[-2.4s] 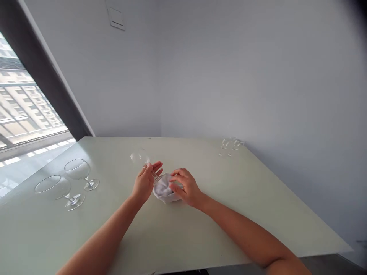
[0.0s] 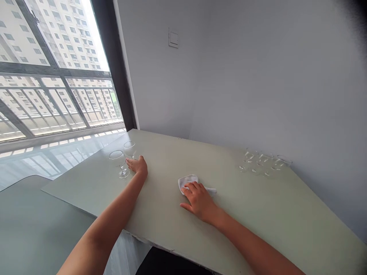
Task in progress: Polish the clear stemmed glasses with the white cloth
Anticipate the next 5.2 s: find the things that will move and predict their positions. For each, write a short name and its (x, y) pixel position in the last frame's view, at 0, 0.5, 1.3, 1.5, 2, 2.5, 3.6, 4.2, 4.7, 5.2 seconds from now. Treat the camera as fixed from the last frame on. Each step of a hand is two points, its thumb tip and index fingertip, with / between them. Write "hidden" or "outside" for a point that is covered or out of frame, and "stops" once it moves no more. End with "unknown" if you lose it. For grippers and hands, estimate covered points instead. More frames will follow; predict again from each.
white cloth: (190, 184) (199, 179) (202, 175) (204, 189) (200, 196) (208, 192) (206, 203) (206, 201) (205, 207) (210, 193)
clear stemmed glass: (131, 152) (153, 149) (196, 166) (201, 173) (204, 180) (202, 174) (208, 186) (208, 185) (207, 184) (206, 187)
left hand: (140, 157)/(126, 158) (157, 152)/(156, 150) (188, 172)/(191, 170) (190, 173)/(193, 173) (197, 180)/(200, 174) (194, 175)/(195, 168) (199, 187)/(200, 182) (199, 187)/(194, 187) (200, 183)/(201, 178) (201, 193)/(192, 194)
right hand: (181, 205)/(180, 191) (207, 172)/(204, 175) (203, 176)/(198, 168) (202, 177)/(203, 186) (206, 187)/(202, 181) (217, 181)/(211, 181) (210, 199)/(207, 195) (210, 196)/(207, 189) (209, 195)/(204, 188) (218, 195)/(204, 189)

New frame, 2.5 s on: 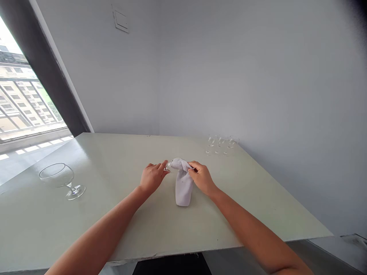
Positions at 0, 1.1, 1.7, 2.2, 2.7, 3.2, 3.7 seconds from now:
white cloth: (183, 182) (182, 193) (182, 192) (182, 197) (185, 183) (200, 156) (190, 177)
clear stemmed glass: (174, 166) (181, 177) (181, 176) (180, 175) (180, 178) (176, 174) (189, 179)
left hand: (168, 170)/(168, 163) (174, 180)/(174, 175) (173, 180)/(169, 181) (174, 176)/(175, 171) (176, 185)/(167, 190) (174, 179)/(169, 185) (183, 186)/(182, 180)
right hand: (189, 169)/(184, 170) (185, 188)/(182, 185) (185, 185)/(181, 180) (184, 185)/(178, 180) (192, 182)/(179, 181) (196, 169)/(190, 159) (193, 165)/(191, 171)

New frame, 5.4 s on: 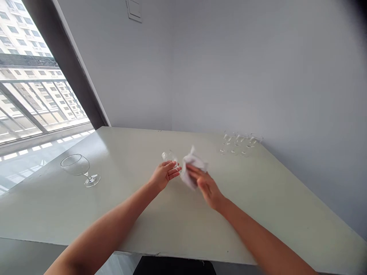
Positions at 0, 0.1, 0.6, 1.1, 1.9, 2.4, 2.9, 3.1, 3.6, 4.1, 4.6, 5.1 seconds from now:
white cloth: hidden (187, 172) (188, 186) (183, 206) (180, 221) (178, 226) (183, 187) (187, 174) (216, 165) (216, 164) (195, 172) (200, 182)
clear stemmed glass: (170, 160) (174, 162) (171, 159) (175, 154) (213, 139) stops
clear stemmed glass: (79, 169) (79, 169) (79, 169) (79, 169) (79, 169) (79, 169) (79, 169) (78, 170) (160, 150) (196, 164) (189, 165) (195, 171)
left hand: (176, 162)/(177, 163) (180, 166)/(181, 168) (178, 163)/(177, 160) (183, 158)/(172, 148) (217, 143)/(210, 133) (207, 151)/(206, 139) (88, 182)/(71, 181) (94, 174)/(81, 171) (162, 159)/(161, 156) (187, 170)/(189, 170) (180, 169)/(184, 168) (182, 169)/(188, 163)

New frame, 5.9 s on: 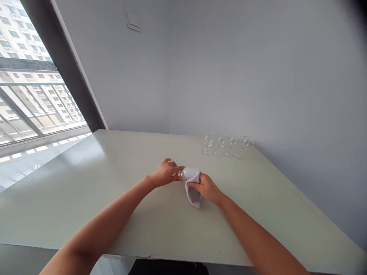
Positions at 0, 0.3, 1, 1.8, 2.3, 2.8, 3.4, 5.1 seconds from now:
white cloth: (193, 187) (191, 185) (190, 183) (187, 187) (187, 180) (186, 174) (199, 175) (204, 169)
clear stemmed glass: (189, 174) (191, 170) (191, 171) (187, 176) (177, 182) (182, 178) (198, 168) (173, 158)
left hand: (182, 179)/(185, 168) (182, 170)/(184, 166) (182, 173)/(179, 172) (178, 179)/(177, 178) (169, 180)/(172, 190) (180, 186)/(176, 191) (191, 174)/(191, 173) (178, 162)/(177, 158)
right hand: (190, 182)/(188, 178) (196, 172)/(191, 173) (192, 179)/(188, 177) (189, 188)/(185, 186) (196, 180)/(187, 182) (185, 186)/(180, 177) (205, 163)/(196, 166) (204, 164)/(204, 164)

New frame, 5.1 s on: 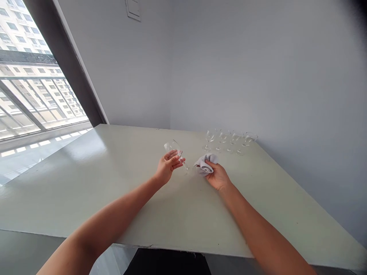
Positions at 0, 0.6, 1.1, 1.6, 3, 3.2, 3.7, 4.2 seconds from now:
white cloth: (205, 163) (183, 185) (196, 165) (188, 177) (180, 194) (180, 194) (182, 196) (181, 187)
clear stemmed glass: (174, 152) (178, 154) (174, 152) (172, 153) (243, 147) (250, 149) stops
left hand: (179, 157)/(178, 152) (183, 160)/(184, 160) (178, 156)/(177, 154) (182, 160)/(174, 150) (180, 180)/(179, 171) (178, 179)/(175, 171) (181, 183)/(181, 177) (178, 172)/(178, 176)
right hand: (205, 159)/(206, 159) (190, 180)/(181, 179) (193, 168)/(191, 168) (188, 172)/(185, 177) (236, 156)/(234, 157) (244, 157)/(243, 159) (241, 163)/(248, 157) (194, 185)/(196, 185)

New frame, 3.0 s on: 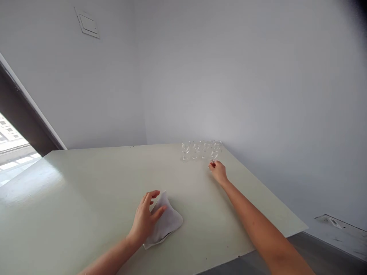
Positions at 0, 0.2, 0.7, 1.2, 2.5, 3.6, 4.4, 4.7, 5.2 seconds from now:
white cloth: (165, 221) (165, 221) (167, 222) (163, 217) (66, 179) (166, 213) (216, 199) (191, 223) (195, 226)
left hand: (162, 205)/(160, 195) (160, 203)/(156, 195) (164, 208)/(163, 200) (158, 200)/(159, 204) (90, 174)/(80, 172) (166, 196)/(167, 187) (171, 195)/(174, 189) (169, 210)/(177, 210) (174, 200)/(179, 202)
right hand: (210, 164)/(209, 165) (216, 163)/(216, 165) (214, 170)/(219, 163) (176, 210)/(178, 209) (197, 207)/(195, 206) (177, 213)/(172, 202) (215, 215)/(213, 195) (201, 255)/(192, 233) (216, 253)/(211, 257)

